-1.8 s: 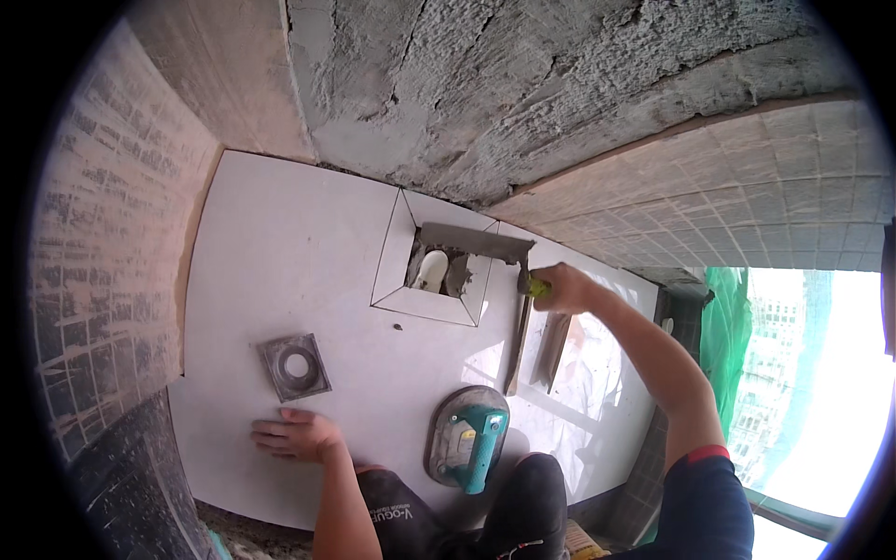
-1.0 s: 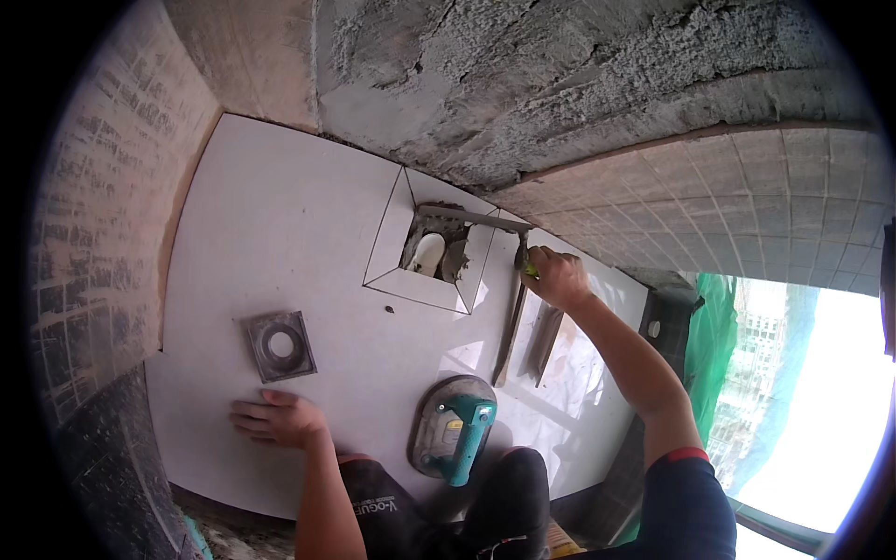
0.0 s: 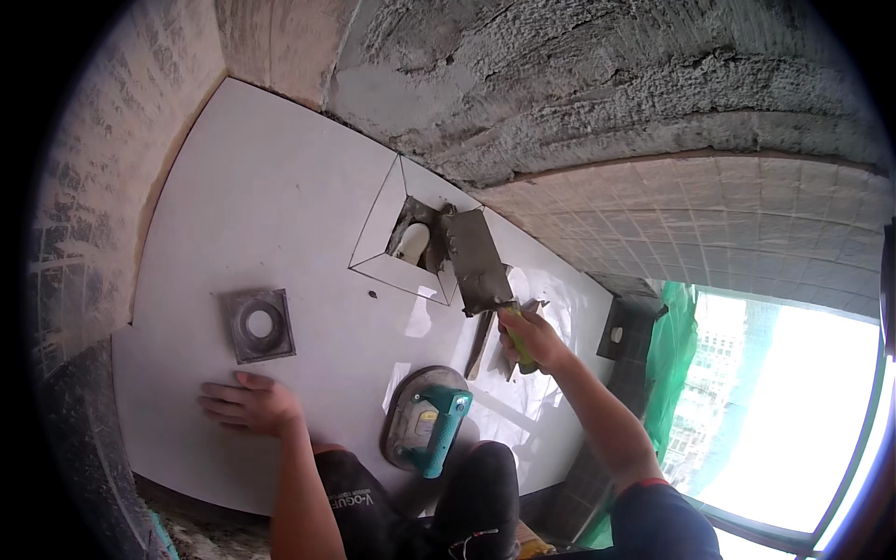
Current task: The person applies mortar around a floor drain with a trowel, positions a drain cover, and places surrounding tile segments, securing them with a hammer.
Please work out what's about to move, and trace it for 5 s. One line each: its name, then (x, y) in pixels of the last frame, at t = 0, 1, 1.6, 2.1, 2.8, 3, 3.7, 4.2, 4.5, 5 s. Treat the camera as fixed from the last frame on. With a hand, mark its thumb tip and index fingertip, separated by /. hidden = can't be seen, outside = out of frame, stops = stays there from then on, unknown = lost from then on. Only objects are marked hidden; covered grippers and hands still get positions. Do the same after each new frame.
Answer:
steel trowel with yellow-green handle: (484, 280) (499, 270) (455, 296) (370, 263) (342, 248) (298, 290) (416, 320) (351, 312) (348, 331) (356, 313)
right hand: (501, 311)/(504, 331) (473, 316)/(487, 326) (455, 339)/(432, 352) (332, 272)/(306, 286) (303, 247)/(271, 261) (277, 313)/(252, 336) (391, 349)/(369, 357) (317, 343)/(307, 358) (351, 388)/(326, 399) (374, 356)/(348, 378)

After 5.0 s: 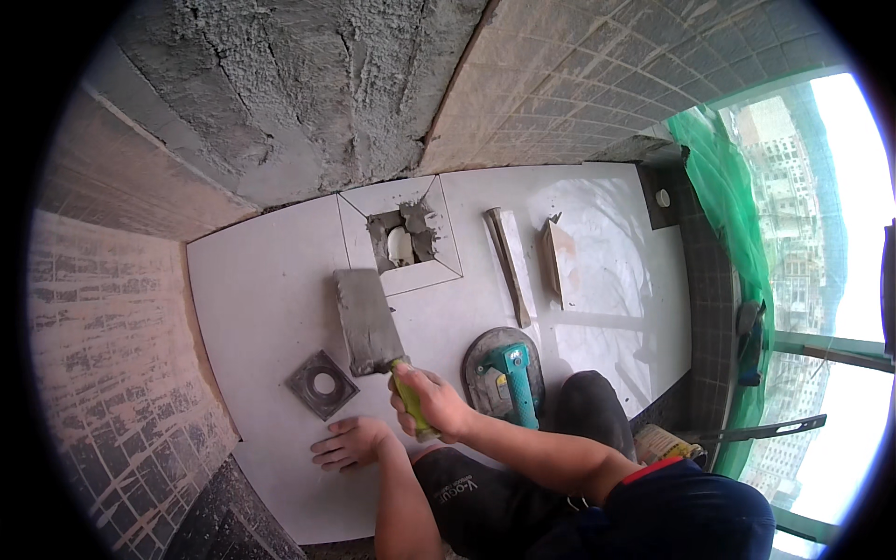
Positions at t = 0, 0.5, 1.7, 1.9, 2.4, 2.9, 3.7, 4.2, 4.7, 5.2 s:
steel trowel with yellow-green handle: (371, 340) (454, 246) (460, 236) (483, 231) (461, 296) (461, 320) (693, 300) (698, 510) hidden hidden
left hand: (328, 427)/(311, 450) (329, 425)/(312, 449) (334, 423)/(313, 449) (334, 423)/(314, 449) (334, 423)/(313, 448) (334, 423)/(313, 448) (324, 419)/(305, 442) (303, 406)/(283, 417) (333, 409)/(288, 377) (334, 398)/(297, 352)
right hand: (401, 365)/(396, 392) (472, 277)/(496, 292) (475, 297)/(495, 290) (485, 295)/(505, 290) (492, 324)/(488, 338) (483, 340)/(482, 357) (674, 388)/(690, 371) (690, 523)/(694, 520) (653, 395)/(652, 383) (593, 310)/(613, 307)

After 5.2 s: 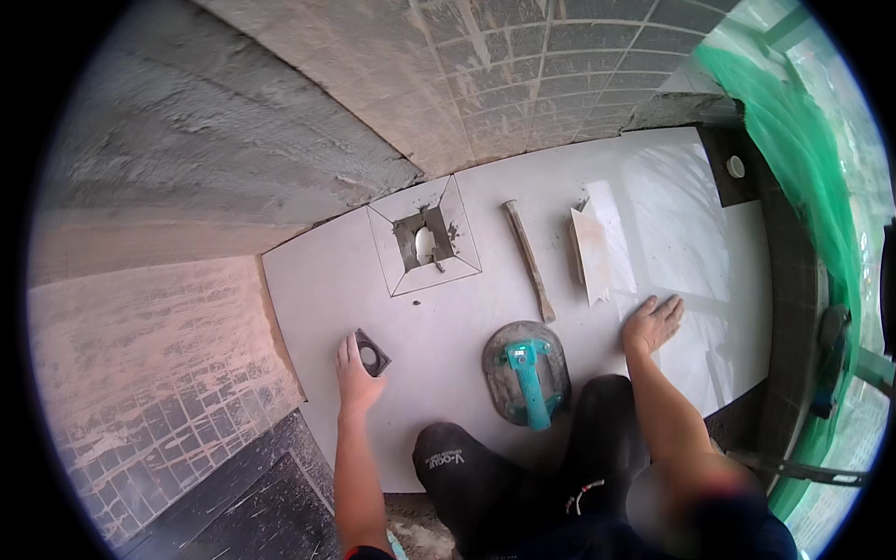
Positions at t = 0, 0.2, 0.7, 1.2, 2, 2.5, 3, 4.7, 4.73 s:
square metal drain cover with round hole: (370, 354) (383, 297) (419, 235) stops
left hand: (380, 369)/(349, 331) (388, 321)/(367, 271) (410, 264)/(418, 209) (415, 265)/(418, 211) (417, 268)/(420, 215) (415, 261)/(383, 226) (417, 265)/(397, 224) stops
right hand: (653, 298)/(678, 297) (654, 299)/(681, 296) (654, 300)/(681, 296) (653, 300)/(681, 296) (655, 300)/(682, 297) (663, 298)/(687, 295) (464, 277)/(464, 225) (449, 247)/(439, 208) (449, 247)/(439, 208)

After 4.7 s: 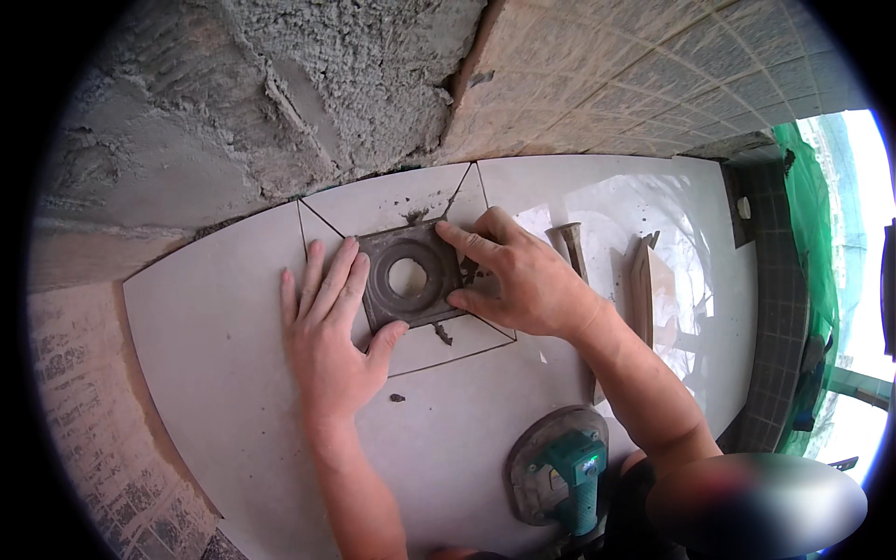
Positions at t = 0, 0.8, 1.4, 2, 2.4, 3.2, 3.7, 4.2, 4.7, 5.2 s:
left hand: (404, 324)/(361, 259) (384, 306)/(339, 247) (375, 297)/(328, 239) (386, 319)/(361, 255) (380, 314)/(361, 253) (381, 310)/(358, 253) (383, 309)/(358, 251) (367, 294)/(319, 247) (361, 296)/(311, 245) (362, 292)/(307, 245)
right hand: (460, 299)/(445, 226) (421, 288)/(404, 283) (431, 284)/(416, 282) (465, 296)/(451, 245) (460, 300)/(447, 230) (457, 297)/(446, 231) stops

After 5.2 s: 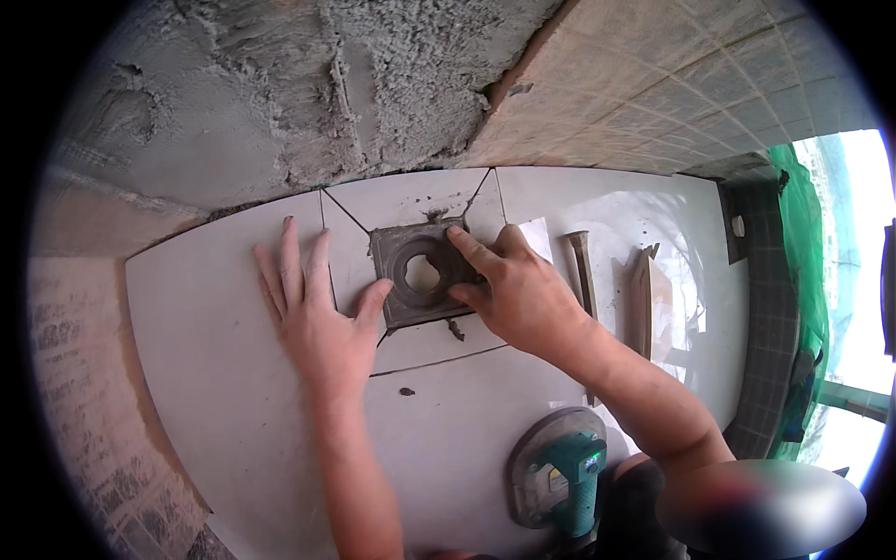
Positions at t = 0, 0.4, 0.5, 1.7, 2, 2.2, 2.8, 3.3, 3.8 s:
left hand: (374, 288)/(324, 237) (376, 288)/(322, 238) (377, 287)/(322, 237) (376, 283)/(306, 231) (378, 284)/(307, 233) (376, 282)/(304, 233) (377, 282)/(296, 234) stops
right hand: (464, 292)/(460, 233) (466, 291)/(462, 234) (466, 290)/(462, 233) (456, 274)/(462, 232) (462, 264)/(482, 228) (464, 260)/(497, 224) (465, 255)/(503, 219) (463, 263)/(470, 224) (456, 273)/(458, 230)

